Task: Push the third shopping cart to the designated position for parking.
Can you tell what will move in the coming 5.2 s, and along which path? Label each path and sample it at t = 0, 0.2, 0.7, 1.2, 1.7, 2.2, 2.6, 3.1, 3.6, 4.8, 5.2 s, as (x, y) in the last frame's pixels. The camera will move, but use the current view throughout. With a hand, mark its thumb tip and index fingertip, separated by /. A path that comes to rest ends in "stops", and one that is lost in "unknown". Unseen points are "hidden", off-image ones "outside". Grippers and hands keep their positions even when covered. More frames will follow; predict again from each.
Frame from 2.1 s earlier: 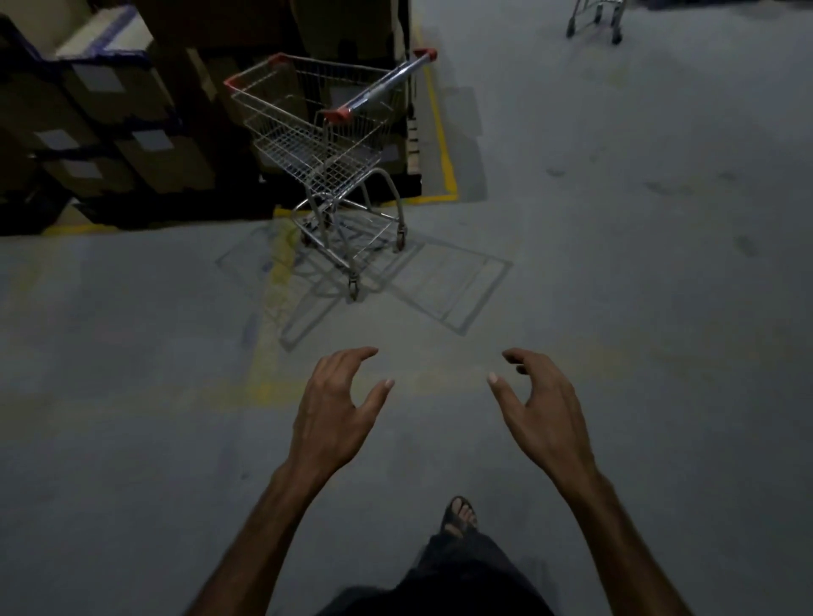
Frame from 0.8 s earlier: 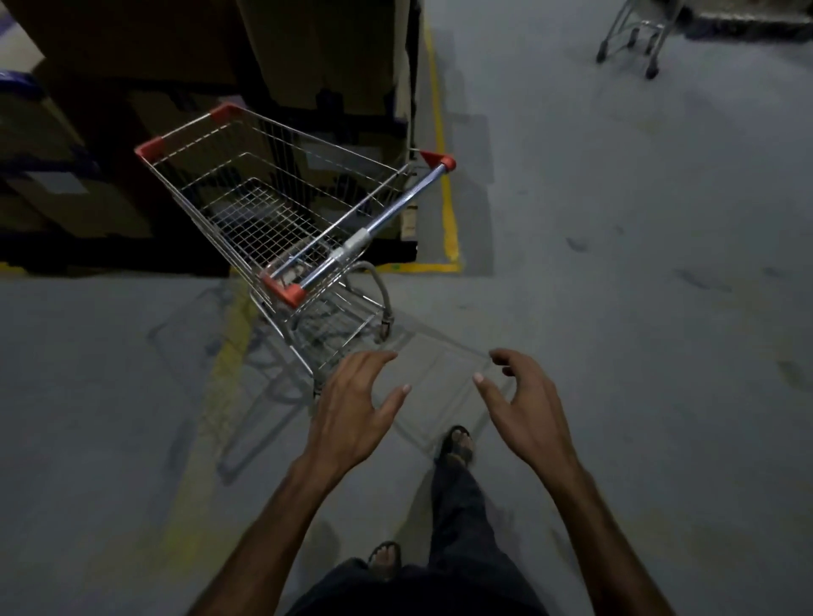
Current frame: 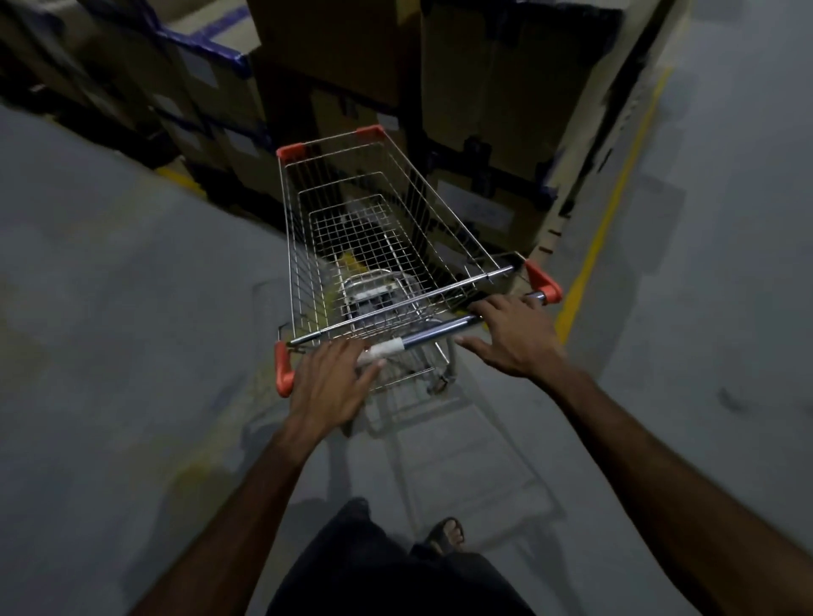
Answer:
wire shopping cart with red corners: (375, 260) (375, 260) (390, 276) (432, 307) (493, 373) (603, 515) outside outside outside hidden hidden
left hand: (384, 359)/(367, 353) (390, 352)/(358, 368) (355, 388)/(312, 395) (329, 452)/(296, 429) (316, 539)/(296, 474) (372, 609)/(365, 520) outside/(441, 586) outside outside unknown
right hand: (454, 333)/(473, 311) (454, 327)/(486, 319) (421, 377)/(475, 380) (395, 470)/(463, 487) (369, 593)/outside outside outside outside outside unknown

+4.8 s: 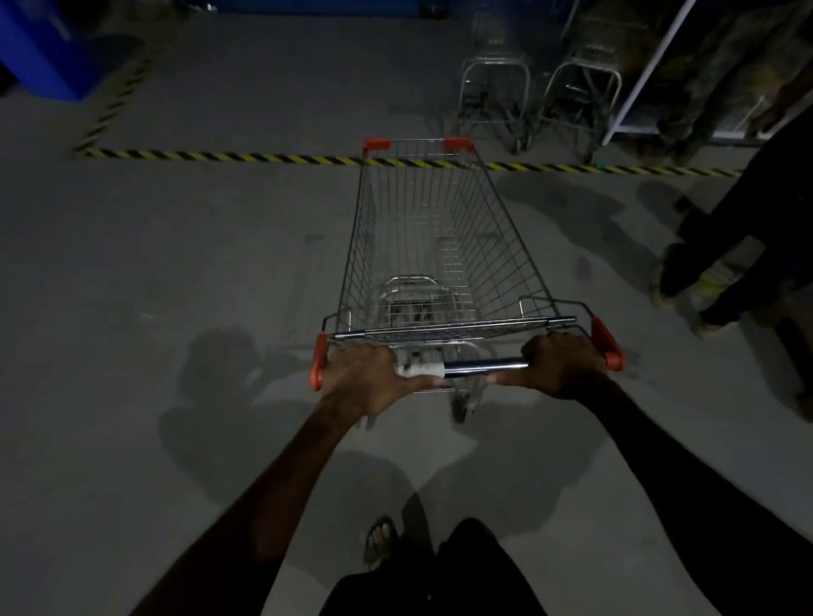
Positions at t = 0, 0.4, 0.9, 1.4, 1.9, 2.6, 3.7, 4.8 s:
wire shopping cart with red corners: (426, 260) (455, 187) (485, 105) (454, 49) (435, 0) outside outside outside
left hand: (439, 383)/(381, 384) (456, 290)/(402, 298) (475, 191)/(429, 211) (455, 126)/(416, 141) (439, 72)/(406, 87) (426, 9)/(400, 26) outside outside
right hand: (487, 381)/(534, 374) (494, 295)/(529, 292) (504, 203)/(535, 211) (483, 128)/(501, 140) (465, 74)/(490, 86) (446, 15)/(472, 30) outside outside

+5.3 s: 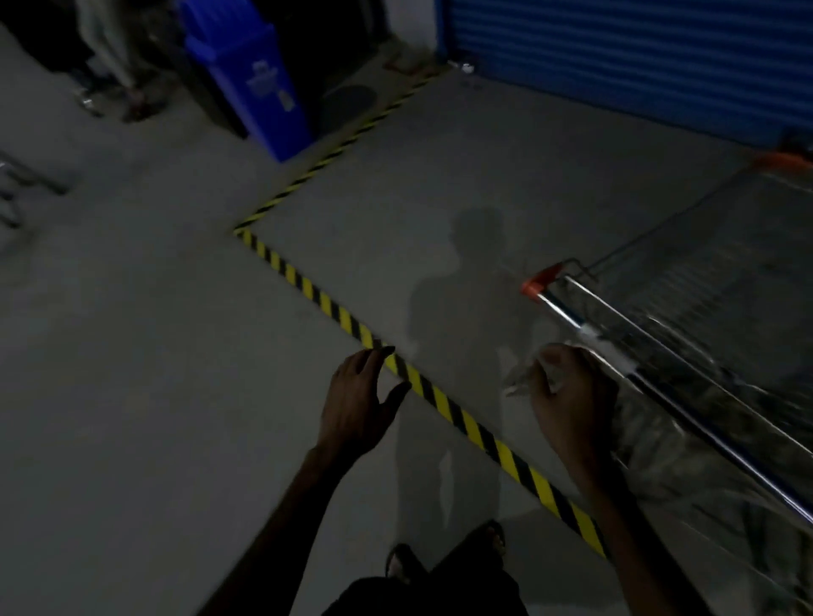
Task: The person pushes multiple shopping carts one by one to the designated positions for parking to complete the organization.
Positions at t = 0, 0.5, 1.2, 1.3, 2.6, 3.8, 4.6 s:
left hand: (408, 381)/(390, 349) (212, 452)/(190, 433) (20, 604)/(13, 590) (8, 584)/outside outside outside outside
right hand: (534, 364)/(540, 361) (331, 406)/(337, 389) (147, 490)/(149, 469) (128, 480)/(128, 461) outside outside outside

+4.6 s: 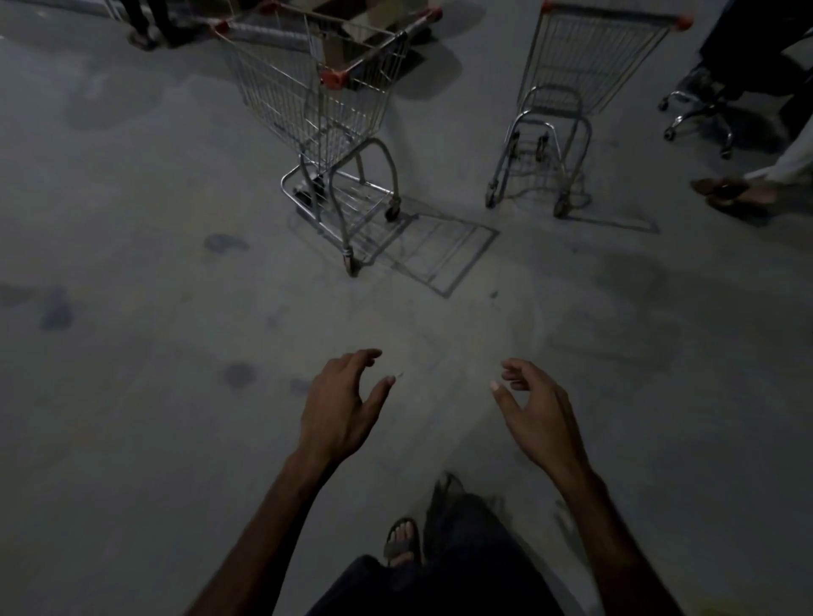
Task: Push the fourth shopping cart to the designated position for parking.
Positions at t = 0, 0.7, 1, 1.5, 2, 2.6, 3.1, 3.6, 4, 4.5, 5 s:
wire shopping cart with red corners: (328, 121) (328, 121) (328, 121) outside (337, 6) (329, 3) (282, 32) (214, 81) (163, 119) (76, 204) (31, 337)
left hand: (390, 375)/(377, 354) (430, 163)/(417, 158) (423, 118)/(412, 117) (388, 50)/(380, 44) (384, 45)/(367, 75) (383, 49)/(368, 79) (360, 54)/(355, 94) (301, 91)/(292, 142) (260, 127)/(272, 171) (188, 182)/(220, 230) (148, 269)/(199, 295)
right hand: (494, 383)/(501, 365) (492, 165)/(495, 158) (472, 125)/(474, 119) (430, 44)/(431, 38) (407, 36)/(414, 39) (402, 27)/(406, 36) (362, 44)/(362, 43) (299, 79)/(298, 74) (249, 105)/(240, 95) (160, 158)/(146, 164) (104, 252)/(83, 273)

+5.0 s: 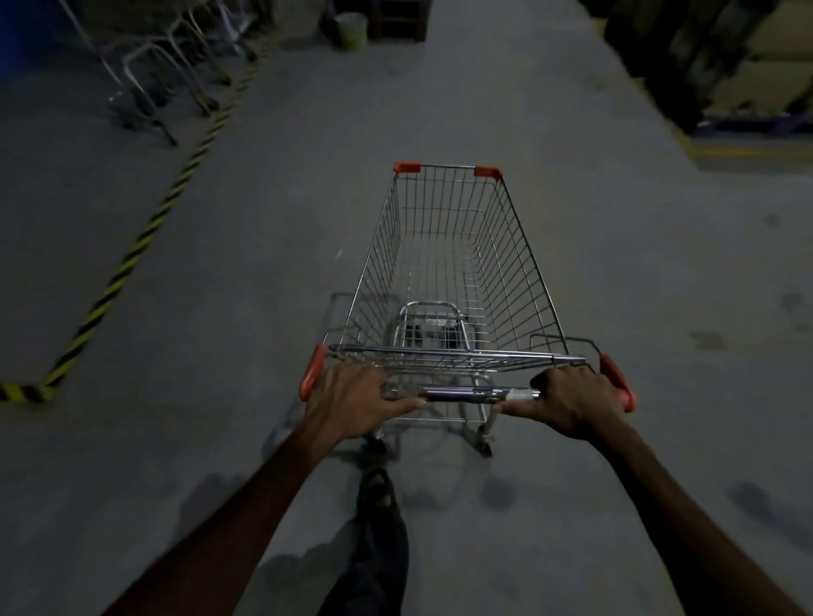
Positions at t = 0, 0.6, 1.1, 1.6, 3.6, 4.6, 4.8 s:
wire shopping cart with red corners: (445, 286) (322, 157) (281, 85) (227, 46) outside outside outside
left hand: (427, 396)/(375, 399) (341, 248)/(302, 271) (295, 167)/(274, 194) (252, 117)/(235, 142) outside/(104, 13) outside outside/(42, 1)
right hand: (497, 406)/(538, 403) (393, 246)/(434, 247) (339, 157)/(374, 160) (288, 107)/(317, 110) (141, 1)/outside outside outside

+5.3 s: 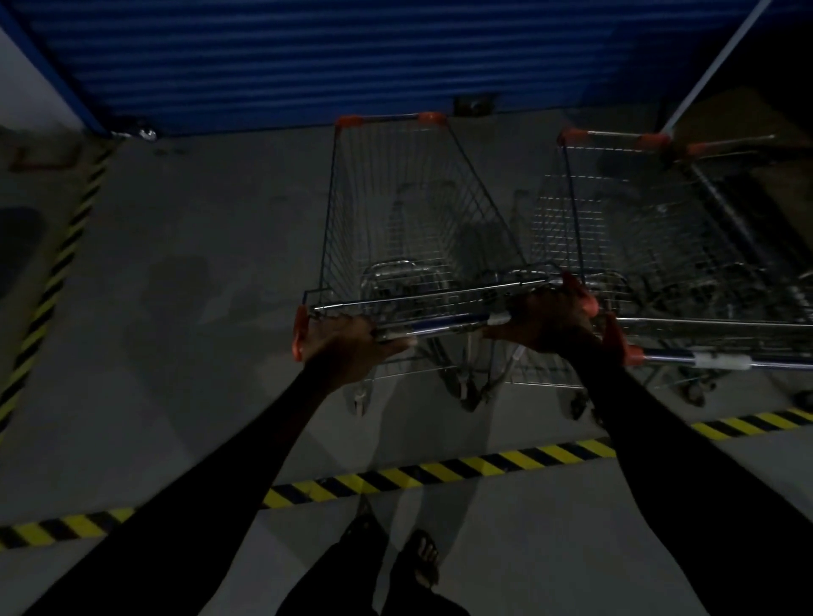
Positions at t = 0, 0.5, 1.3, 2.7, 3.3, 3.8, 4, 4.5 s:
wire shopping cart with red corners: (409, 241) (391, 244) (417, 274) hidden hidden hidden hidden hidden
left hand: (412, 337)/(374, 334) (410, 339)/(387, 330) (324, 461)/(311, 424) unknown
right hand: (476, 328)/(503, 314) (473, 327)/(501, 312) (411, 403)/(425, 384) outside outside outside unknown

